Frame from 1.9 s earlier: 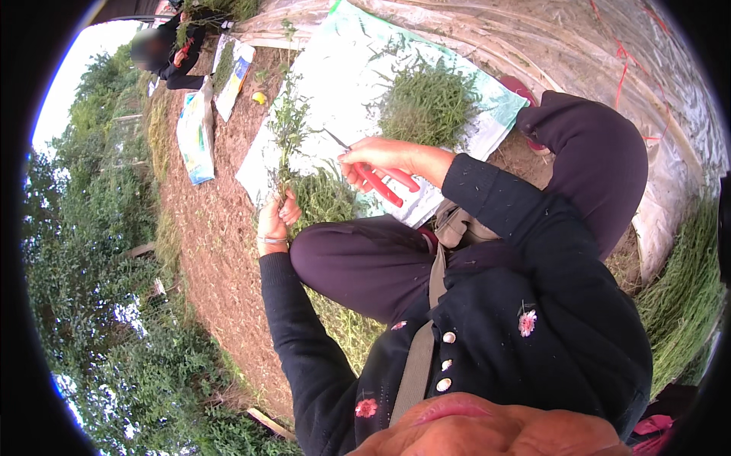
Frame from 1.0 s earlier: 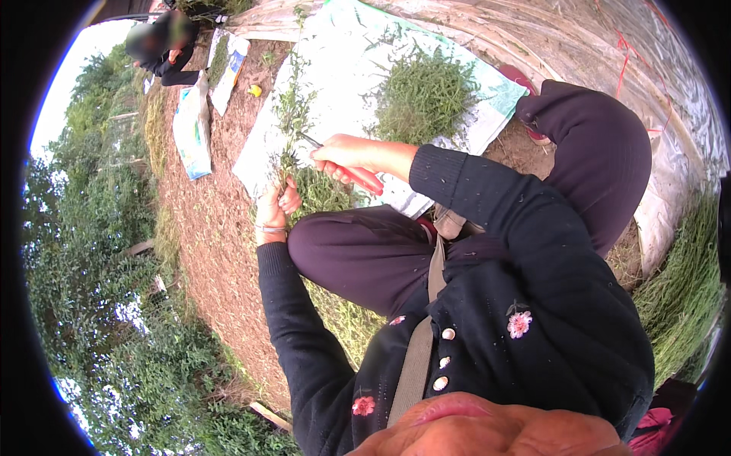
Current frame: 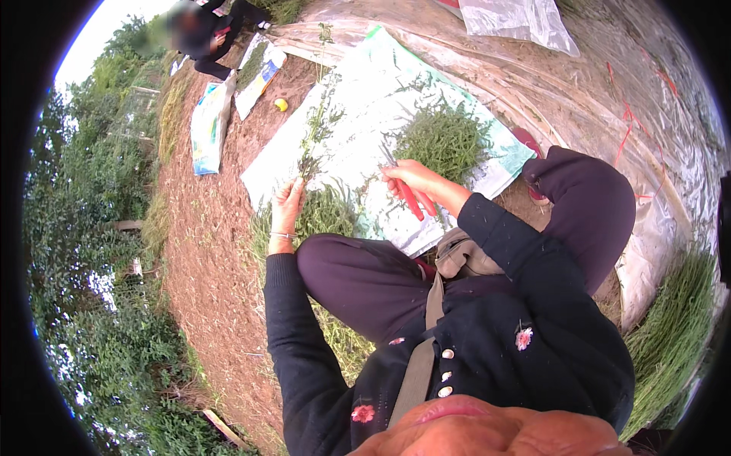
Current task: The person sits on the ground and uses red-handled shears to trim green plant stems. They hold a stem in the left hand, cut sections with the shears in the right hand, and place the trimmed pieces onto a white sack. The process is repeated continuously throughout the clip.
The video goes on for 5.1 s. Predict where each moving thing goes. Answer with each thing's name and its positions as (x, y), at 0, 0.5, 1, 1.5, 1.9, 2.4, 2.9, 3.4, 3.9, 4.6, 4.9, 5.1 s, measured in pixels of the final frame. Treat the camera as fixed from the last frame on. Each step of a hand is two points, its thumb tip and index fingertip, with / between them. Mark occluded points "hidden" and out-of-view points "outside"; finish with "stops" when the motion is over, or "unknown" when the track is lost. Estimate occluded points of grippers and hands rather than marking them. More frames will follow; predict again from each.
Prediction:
red-handled shears: (403, 182) (408, 188) (415, 182) (411, 192) (415, 194) (431, 185) (428, 188) (431, 185) (429, 186) (367, 202) (306, 224) (298, 219)
leafy green plant stem: (318, 123) (323, 130) (254, 191) (267, 422) hidden hidden hidden hidden hidden hidden hidden hidden
long branching green plant stem: hidden hidden hidden hidden hidden hidden hidden (326, 283) (261, 307) (248, 220) (245, 188) (238, 175)
left hand: (301, 180)/(306, 183) (304, 178)/(299, 176) (261, 234)/(258, 232) (295, 440)/(290, 442) (300, 408)/(300, 409) (372, 304)/(362, 309) (345, 315)/(349, 315) (354, 304)/(353, 311) (276, 344)/(278, 340) (273, 257)/(282, 242) (273, 221)/(278, 215) (271, 211)/(272, 207)
right hand: (387, 170)/(388, 180) (390, 176)/(392, 185) (397, 169)/(400, 179) (394, 183)/(399, 189) (398, 184)/(401, 192) (414, 176)/(415, 185) (412, 176)/(413, 185) (415, 173)/(416, 182) (412, 175)/(413, 183) (339, 204)/(338, 204) (292, 234)/(288, 223) (291, 229)/(289, 219)

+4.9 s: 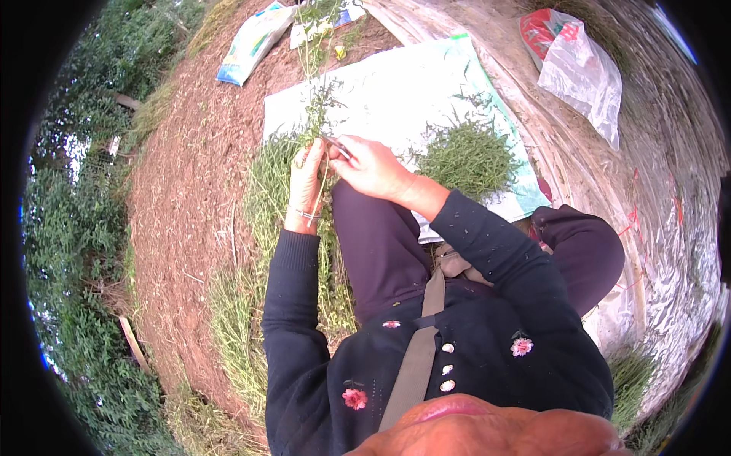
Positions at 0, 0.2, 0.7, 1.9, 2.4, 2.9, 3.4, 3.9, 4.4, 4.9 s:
red-handled shears: (356, 162) (354, 153) (413, 156) (434, 152) (449, 146) (461, 156) (468, 153) (460, 161) (458, 166) (461, 168)
long branching green plant stem: (314, 97) (317, 80) (311, 50) (432, 58) (437, 59) (420, 67) (404, 113) (405, 130) stops
left hand: (324, 142)/(329, 141) (329, 131)/(330, 128) (300, 96)/(311, 104) (392, 87)/(394, 109) (391, 92)/(391, 113) (367, 98)/(368, 115) (343, 137)/(342, 147) (348, 145)/(341, 154) (355, 146)/(349, 153) (355, 147)/(349, 156)
right hand: (338, 164)/(338, 152) (342, 158)/(343, 148) (405, 137)/(398, 138) (433, 129)/(413, 141) (446, 122)/(438, 135) (457, 136)/(451, 148) (458, 134)/(449, 147) (448, 141)/(443, 161) (446, 147)/(443, 168) (451, 148)/(448, 169)

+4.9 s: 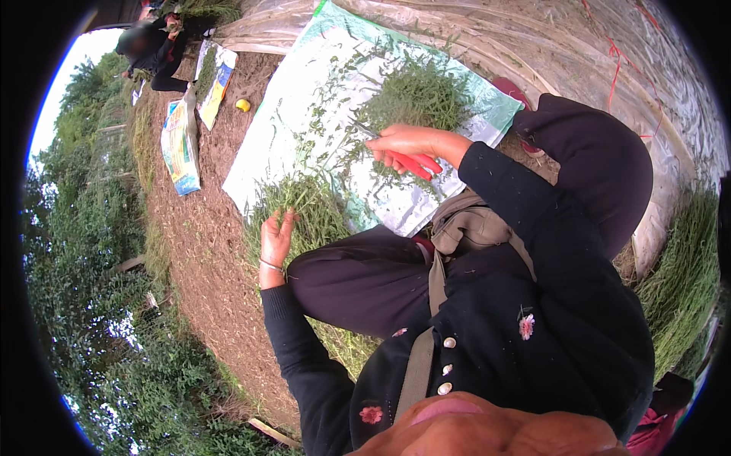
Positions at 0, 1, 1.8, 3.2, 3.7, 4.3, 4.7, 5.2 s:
red-handled shears: (393, 150) (387, 122) (382, 119) (334, 143) (373, 141) (357, 154) (375, 147) (370, 138)
long branching green plant stem: (324, 154) (326, 159) (324, 160) (291, 144) (284, 137) (293, 137) (292, 132) (294, 144)
left hand: (291, 210)/(295, 216) (299, 216)/(302, 228) (299, 218)/(302, 231) (287, 178)/(294, 185) (273, 176)/(277, 178) (283, 171)/(287, 182) (282, 169)/(286, 179) (279, 183)/(284, 186)
right hand: (367, 142)/(383, 160) (361, 116)/(376, 133) (356, 119)/(371, 130) (309, 138)/(309, 136) (351, 143)/(351, 145) (334, 151)/(337, 161) (350, 146)/(354, 150) (349, 133)/(353, 143)

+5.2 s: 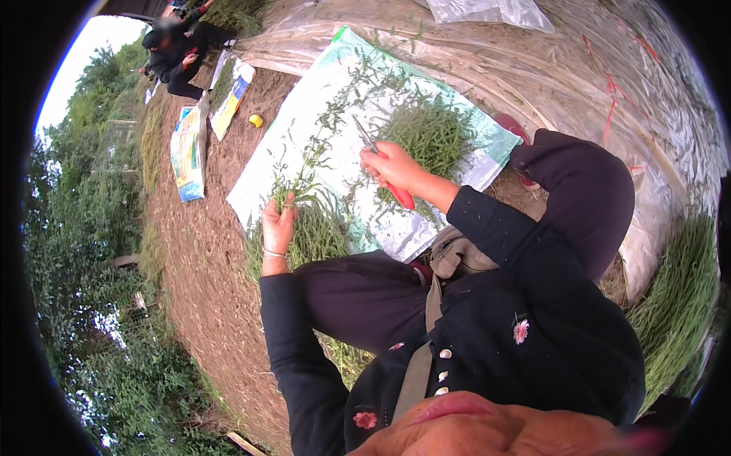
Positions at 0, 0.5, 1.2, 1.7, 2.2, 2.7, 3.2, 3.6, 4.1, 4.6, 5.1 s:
red-handled shears: (380, 163) (373, 173) (387, 173) (385, 176) (386, 181) (391, 177) (397, 164) (396, 171) (395, 172) (395, 174) (405, 178)
long branching green plant stem: (308, 162) (307, 191) (301, 197) (300, 212) (294, 219) (305, 224) (296, 218) (295, 217) (298, 218) (299, 220) (289, 221)
left hand: (291, 196)/(294, 200) (285, 230)/(289, 233) (280, 246)/(281, 250) (271, 266)/(271, 254) (268, 270)/(270, 265) (277, 263)/(277, 267) (270, 261)/(272, 259) (274, 258)/(276, 256) (279, 257)/(282, 255) (280, 259)/(283, 254) (275, 254)/(278, 255)
right hand: (362, 156)/(365, 166) (356, 164)/(359, 175) (368, 166)/(367, 174) (363, 165)/(368, 178) (369, 179)/(372, 190) (370, 175)/(377, 188) (376, 163)/(377, 168) (376, 171)/(378, 178) (372, 170)/(377, 179) (374, 171)/(382, 184) (380, 172)/(391, 182)

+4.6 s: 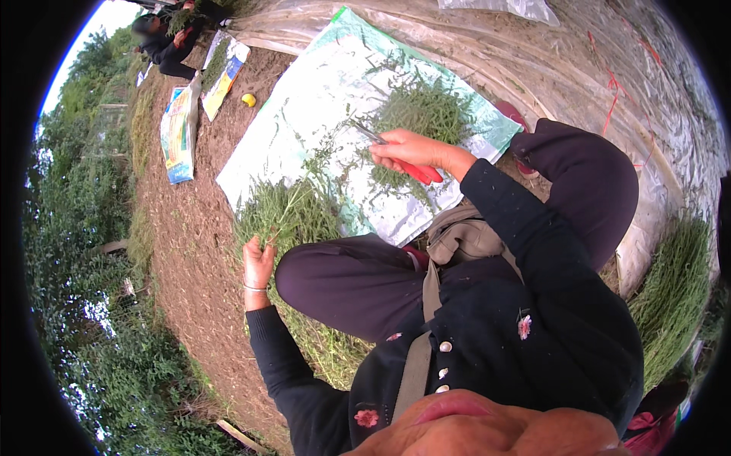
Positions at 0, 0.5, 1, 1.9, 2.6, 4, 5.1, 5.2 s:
red-handled shears: (393, 153) (403, 158) (386, 176) (380, 177) (387, 171) (396, 172) (425, 158) (426, 156)
long branching green plant stem: (290, 201) (280, 202) (257, 215) (294, 156) (316, 134) hidden hidden hidden
left hand: (270, 242)/(273, 236) (265, 236)/(268, 238) (255, 229)/(256, 221) (299, 161)/(291, 162) (323, 137)/(315, 136) (290, 391)/(284, 392) (350, 294)/(347, 299) (338, 294)/(338, 296)
right hand: (371, 149)/(379, 163) (377, 151)/(388, 162) (362, 178)/(370, 183) (358, 157)/(361, 177) (365, 136)/(376, 160) (379, 151)/(379, 163) (410, 138)/(408, 149) (411, 138)/(408, 148)

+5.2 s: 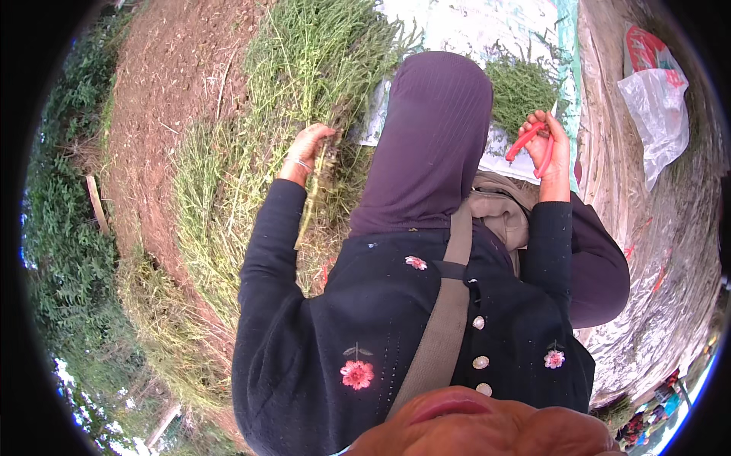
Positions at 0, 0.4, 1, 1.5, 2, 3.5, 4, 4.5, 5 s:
red-handled shears: (539, 133) (541, 133) (535, 131) (635, 151) (662, 141) hidden (580, 88) (541, 80) (539, 74)
wispy dark green plant stem: hidden (338, 114) (269, 15) outside outside (617, 2) outside outside outside
left hand: (331, 132)/(328, 133) (334, 121)/(337, 124) (218, 43)/(224, 43) outside outside outside outside outside outside
right hand: (548, 113)/(536, 113) (549, 113)/(537, 113) (543, 111)/(530, 111) (658, 167)/(649, 146) (687, 158)/(678, 134) unknown

